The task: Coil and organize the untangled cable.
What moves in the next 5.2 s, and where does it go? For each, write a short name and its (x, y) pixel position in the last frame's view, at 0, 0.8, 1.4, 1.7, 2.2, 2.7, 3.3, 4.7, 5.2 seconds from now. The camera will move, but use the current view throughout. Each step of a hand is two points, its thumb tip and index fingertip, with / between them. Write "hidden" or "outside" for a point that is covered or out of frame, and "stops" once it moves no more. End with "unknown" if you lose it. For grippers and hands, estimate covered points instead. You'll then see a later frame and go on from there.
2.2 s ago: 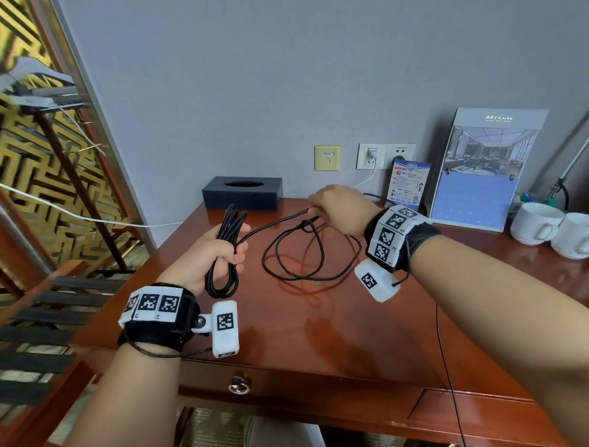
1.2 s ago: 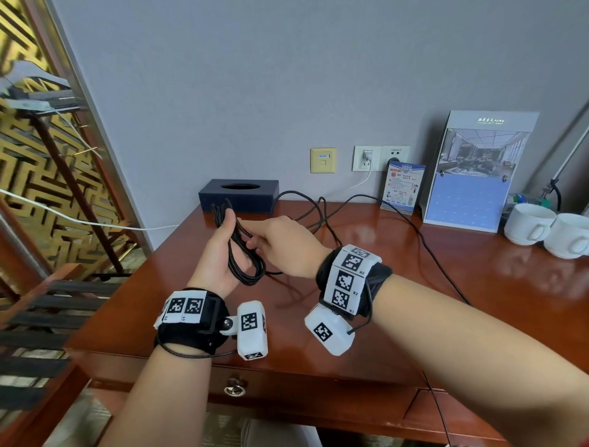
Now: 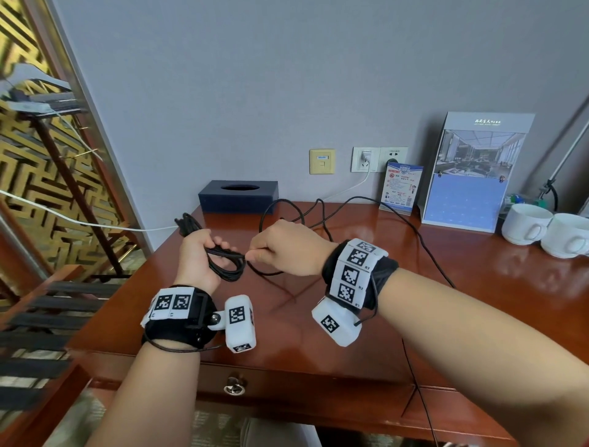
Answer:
long black cable: (212, 250) (228, 240) (254, 246) (259, 249) (276, 255) (296, 274) (268, 246) (257, 247) (279, 229)
left hand: (211, 246)/(210, 237) (228, 246)/(234, 217) (255, 258)/(271, 229) (259, 260)/(273, 229) (278, 272)/(292, 244) (297, 298)/(310, 270) (276, 257)/(278, 242) (262, 260)/(263, 249) (288, 246)/(281, 231)
right hand: (248, 251)/(267, 262) (272, 236)/(281, 241) (289, 230)/(278, 222) (280, 229)/(275, 225) (308, 212)/(313, 189) (338, 237)/(348, 244) (391, 229)/(381, 230) (366, 197)/(392, 181) (400, 250)/(393, 258)

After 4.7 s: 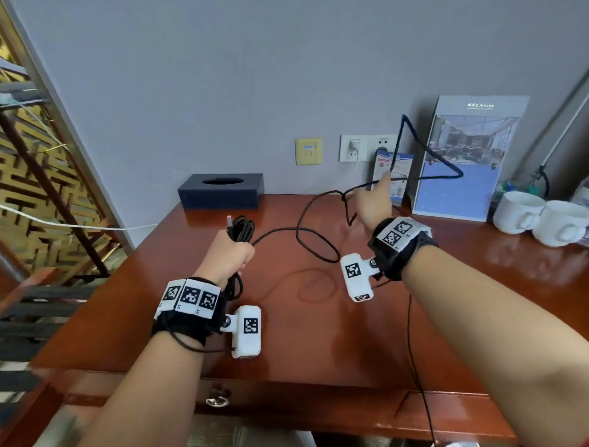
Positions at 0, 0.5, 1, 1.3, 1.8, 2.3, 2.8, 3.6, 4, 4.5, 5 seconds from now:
long black cable: (239, 247) (262, 228) (243, 221) (227, 216) (214, 210) (191, 204) (194, 209) (232, 236) (244, 237) (244, 242) (246, 244)
left hand: (244, 261)/(246, 249) (271, 247)/(263, 230) (249, 238)/(246, 214) (235, 233)/(228, 209) (223, 227)/(216, 203) (210, 218)/(192, 197) (216, 218)/(200, 200) (235, 237)/(235, 217) (254, 215)/(254, 215) (252, 204)/(258, 205) (247, 203)/(265, 219)
right hand: (356, 189)/(383, 171) (392, 246)/(385, 255) (296, 240)/(288, 209) (311, 236)/(307, 214) (306, 239)/(298, 216) (350, 236)/(336, 231) (335, 277)/(324, 227) (290, 183)/(276, 191) (272, 200)/(248, 194) (258, 218)/(250, 215) (260, 241)/(240, 231)

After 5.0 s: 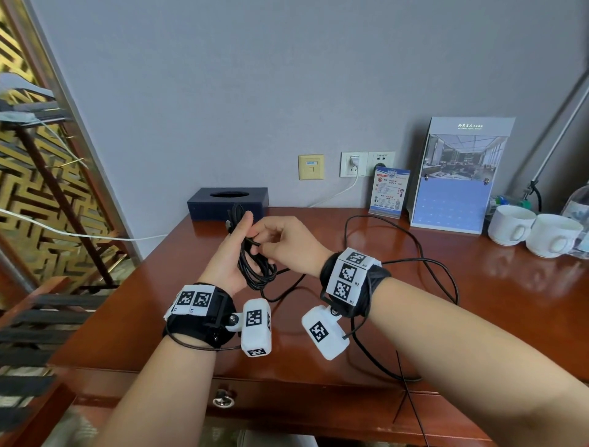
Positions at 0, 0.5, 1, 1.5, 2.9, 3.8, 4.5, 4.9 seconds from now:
long black cable: (251, 251) (233, 250) (200, 245) (241, 241) (268, 255) (238, 243) (248, 246) (248, 251)
left hand: (254, 213)/(269, 229) (234, 242)/(233, 238) (200, 242)/(199, 232) (240, 251)/(251, 221) (270, 265)/(288, 234) (246, 236)/(236, 228) (248, 211)/(269, 221) (259, 223)/(270, 233)
right hand: (265, 248)/(247, 238) (270, 250)/(255, 247) (277, 262)/(271, 269) (268, 240)/(271, 230) (288, 227)/(292, 229) (285, 218)/(266, 215) (270, 236)/(240, 234) (265, 246)/(260, 255)

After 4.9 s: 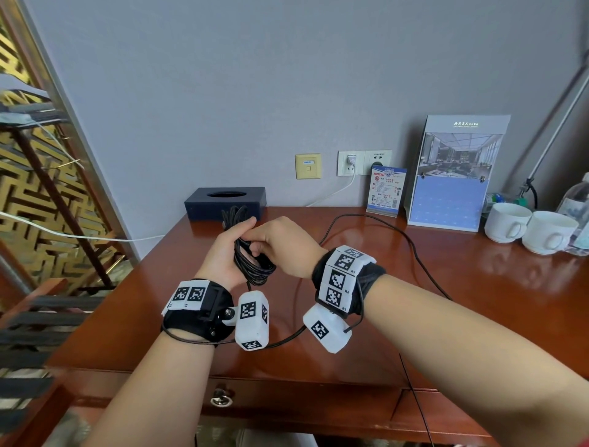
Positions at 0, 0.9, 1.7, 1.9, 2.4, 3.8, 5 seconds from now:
long black cable: (245, 251) (180, 240) (250, 244) (258, 247) (269, 251) (236, 246) (250, 256)
left hand: (255, 222)/(266, 232) (175, 240)/(165, 228) (252, 252)/(261, 222) (258, 257)/(270, 226) (272, 264)/(289, 238) (248, 227)/(234, 227) (267, 229)/(266, 230)
right hand: (261, 245)/(256, 254) (289, 231)/(292, 246) (272, 243)/(287, 235) (274, 235)/(290, 226) (274, 239)/(295, 209) (296, 223)/(301, 231) (273, 248)/(260, 248)

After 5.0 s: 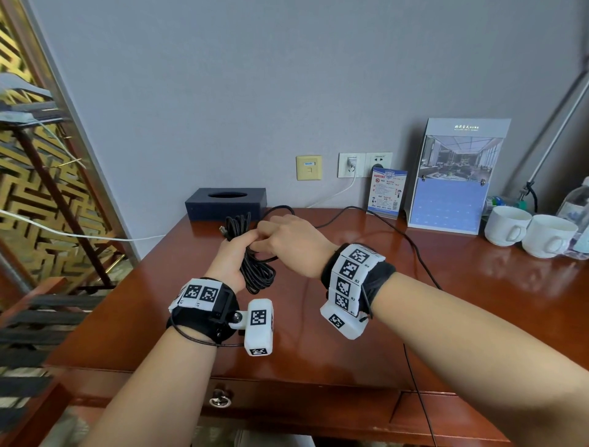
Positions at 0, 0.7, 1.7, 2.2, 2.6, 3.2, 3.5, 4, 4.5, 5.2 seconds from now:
long black cable: (250, 256) (214, 244) (259, 247) (271, 250) (274, 256) (225, 249) (215, 244) (240, 247) (253, 246) (251, 251)
left hand: (268, 229)/(267, 230) (220, 242)/(204, 228) (260, 253)/(263, 229) (273, 258)/(283, 230) (277, 267)/(292, 238) (231, 249)/(220, 227) (223, 246)/(204, 232) (249, 237)/(244, 238) (255, 218)/(264, 228) (246, 211)/(276, 227)
right hand: (274, 249)/(260, 249) (286, 236)/(293, 239) (288, 224)/(298, 226) (295, 237)/(298, 225) (300, 244)/(303, 223) (309, 214)/(316, 216) (304, 212)/(309, 215) (286, 214)/(286, 222) (277, 225)/(258, 214) (265, 240)/(243, 241)

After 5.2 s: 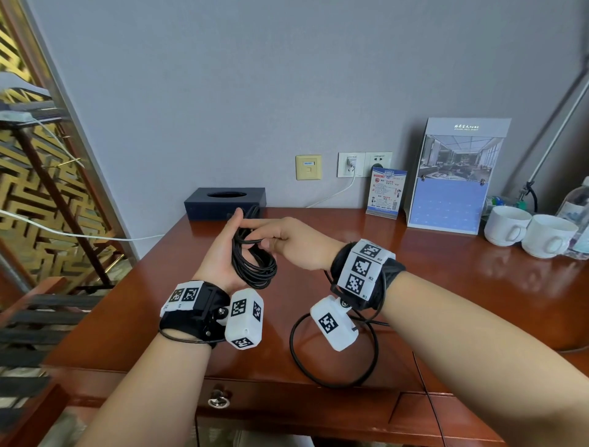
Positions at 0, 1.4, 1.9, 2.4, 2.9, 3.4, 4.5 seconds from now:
long black cable: (249, 251) (194, 251) (183, 239) (239, 240) (258, 244) (265, 248) (265, 245)
left hand: (244, 211)/(275, 227) (195, 253)/(186, 245) (188, 242)/(176, 233) (239, 251)/(244, 218) (258, 260)/(267, 222) (271, 267)/(289, 231) (270, 260)/(279, 222)
right hand: (263, 240)/(242, 241) (280, 241)/(272, 250) (285, 242)/(280, 242) (279, 226)/(278, 232) (277, 231)/(280, 211) (282, 231)/(286, 208) (295, 218)/(303, 216)

